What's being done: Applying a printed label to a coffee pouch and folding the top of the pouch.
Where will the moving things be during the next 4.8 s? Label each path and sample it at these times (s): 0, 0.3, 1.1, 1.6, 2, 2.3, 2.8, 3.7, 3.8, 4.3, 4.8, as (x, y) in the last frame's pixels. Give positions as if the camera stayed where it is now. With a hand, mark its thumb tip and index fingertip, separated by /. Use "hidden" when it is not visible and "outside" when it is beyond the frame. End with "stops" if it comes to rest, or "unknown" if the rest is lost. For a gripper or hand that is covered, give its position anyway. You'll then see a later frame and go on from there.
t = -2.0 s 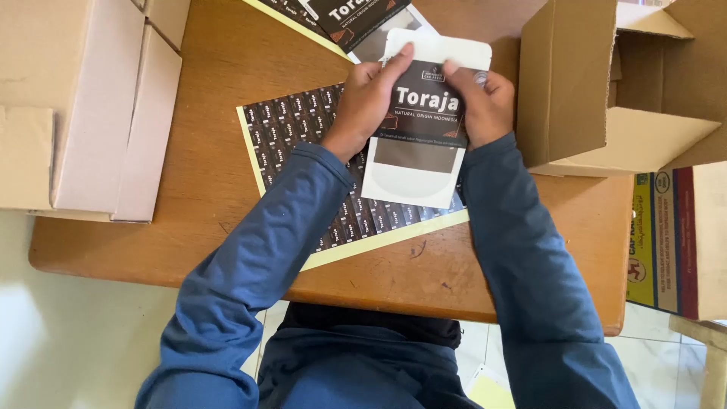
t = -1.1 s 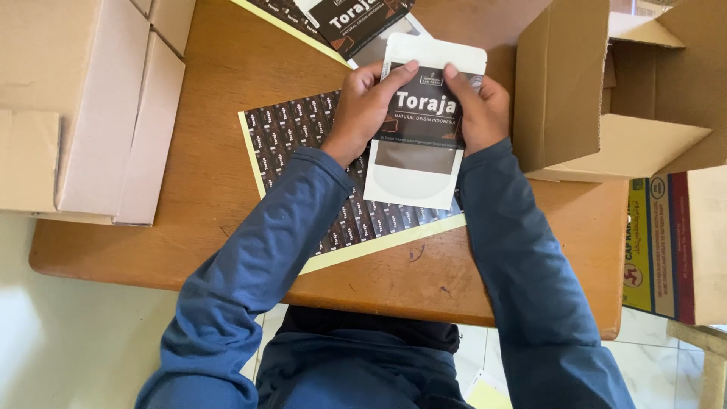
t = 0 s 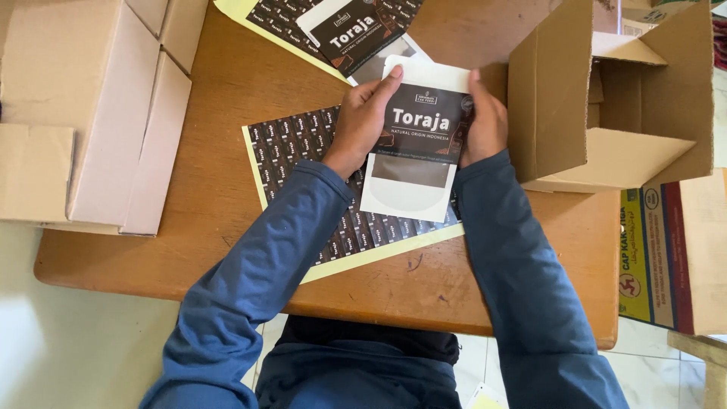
white coffee pouch with dark Toraja label: (418, 137) (421, 141) (420, 142) (424, 136) (421, 133) (422, 135) (420, 126) (431, 109) (428, 105) (429, 101) (421, 94)
left hand: (398, 70)/(399, 105) (418, 88)/(413, 95) (391, 72)/(373, 111) (420, 87)/(387, 115) (406, 79)/(395, 115) (390, 71)/(404, 100) (412, 82)/(378, 110) (430, 110)/(420, 107) (425, 101)/(418, 104) (430, 100)/(421, 92) (398, 73)/(397, 107)
right hand: (474, 72)/(448, 86) (465, 74)/(447, 89) (478, 71)/(451, 94) (455, 79)/(447, 87) (447, 86)/(441, 90) (457, 85)/(455, 95) (437, 94)/(434, 87) (470, 73)/(450, 73) (469, 74)/(443, 82) (454, 84)/(439, 84) (435, 95)/(431, 91)

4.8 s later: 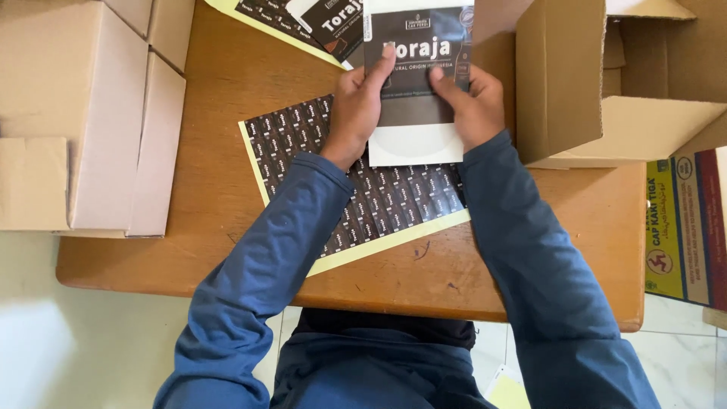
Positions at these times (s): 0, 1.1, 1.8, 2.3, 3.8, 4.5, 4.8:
white coffee pouch with dark Toraja label: (418, 73) (414, 55) (419, 53) (424, 53) (425, 47) (428, 53) (426, 53)
left hand: (390, 52)/(393, 88) (368, 49)/(383, 45) (377, 45)/(361, 90) (388, 51)/(412, 56) (380, 54)/(388, 55) (380, 52)/(398, 48) (380, 49)/(400, 52)
right hand: (433, 72)/(430, 68) (449, 61)/(439, 59) (414, 92)/(426, 67) (416, 99)/(427, 67) (472, 56)/(472, 57) (459, 53)/(442, 59) (444, 63)/(437, 57)

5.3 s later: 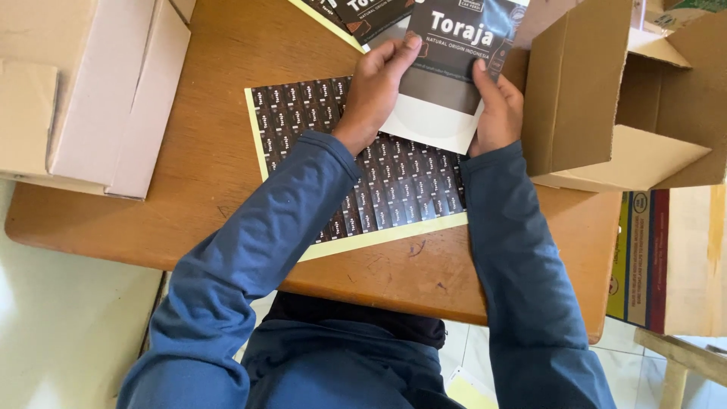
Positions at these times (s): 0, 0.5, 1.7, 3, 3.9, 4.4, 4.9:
white coffee pouch with dark Toraja label: (454, 53) (459, 65) (448, 56) (459, 33) (457, 26) stops
left hand: (414, 41)/(428, 54) (416, 45)/(431, 53) (444, 76)/(433, 71) (448, 76)/(437, 68) (445, 74)/(437, 64) (444, 69)/(436, 63) (425, 48)/(421, 74)
right hand: (480, 63)/(468, 60) (477, 65)/(474, 56) (478, 62)/(464, 59) (489, 58)/(468, 55) (491, 57)/(465, 68) (452, 78)/(456, 64) (488, 58)/(464, 56)

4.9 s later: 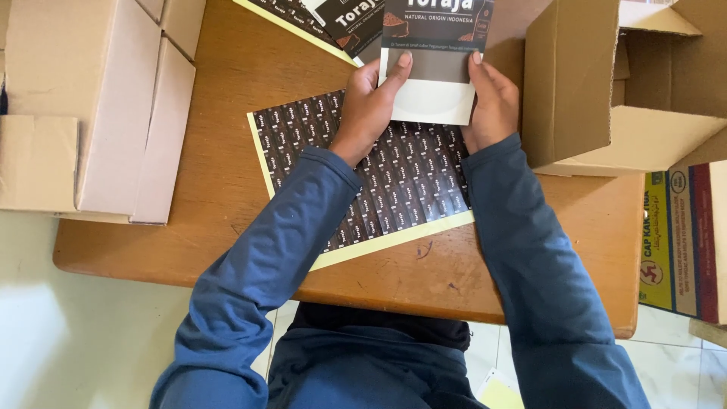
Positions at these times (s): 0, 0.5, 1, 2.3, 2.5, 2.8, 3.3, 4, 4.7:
white coffee pouch with dark Toraja label: (436, 25) (437, 24) (443, 20) (443, 18) (441, 17) (443, 11) (447, 8) outside outside
left hand: (408, 55)/(409, 80) (423, 65)/(419, 75) (431, 81)/(424, 67) (431, 77)/(422, 69) (429, 75)/(422, 69) (412, 59)/(399, 87) (423, 69)/(420, 67) (431, 81)/(421, 60) (426, 73)/(419, 61)
right hand: (475, 55)/(452, 56) (435, 82)/(443, 61) (455, 69)/(450, 58) (448, 72)/(447, 65) (452, 70)/(448, 63) (432, 84)/(436, 69) (455, 65)/(446, 75) (448, 72)/(440, 72) (443, 75)/(442, 65)

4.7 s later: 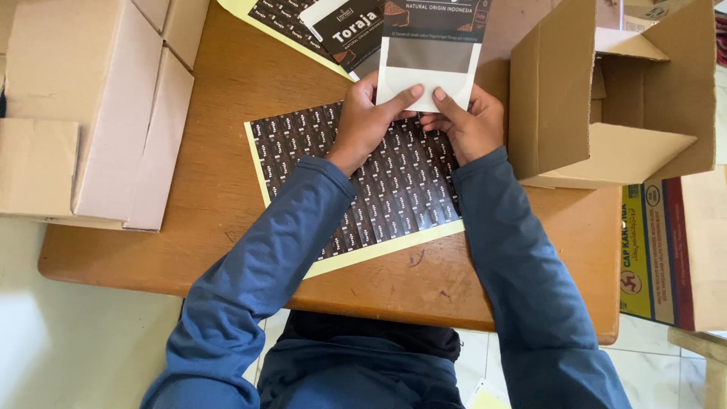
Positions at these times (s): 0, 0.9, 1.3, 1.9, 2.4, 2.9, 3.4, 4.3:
white coffee pouch with dark Toraja label: (436, 16) (427, 15) (434, 18) (440, 35) (434, 37) (434, 43) stops
left hand: (419, 89)/(412, 78) (423, 94)/(409, 73) (402, 76)/(410, 74) (428, 86)/(417, 92) (409, 76)/(382, 108) (401, 70)/(383, 109) (393, 68)/(372, 108) (422, 95)/(412, 80)
right hand: (435, 92)/(434, 82) (456, 78)/(436, 85) (457, 79)/(445, 80) (442, 91)/(448, 76) (457, 82)/(449, 69) (459, 78)/(446, 75) (468, 75)/(450, 71) (443, 88)/(440, 81)

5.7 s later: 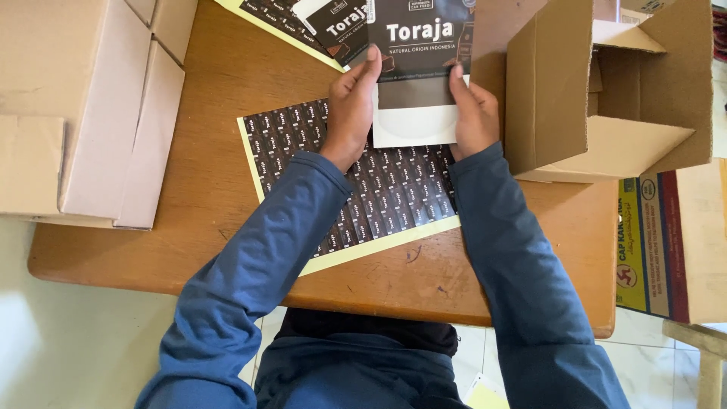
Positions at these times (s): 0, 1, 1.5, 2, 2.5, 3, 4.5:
white coffee pouch with dark Toraja label: (419, 53) (417, 51) (425, 17) (404, 24) (404, 28) (411, 21) (410, 32)
left hand: (375, 54)/(389, 51) (362, 28)/outside (417, 62)/(412, 24) (387, 55)/(399, 44) (384, 56)/(386, 58) (398, 75)/(379, 41) (399, 72)/(397, 65)
right hand: (456, 69)/(435, 80) (454, 68)/(434, 76) (435, 46)/(419, 51) (420, 69)/(426, 78) (420, 85)/(435, 60) (414, 86)/(434, 66) (444, 65)/(431, 70)

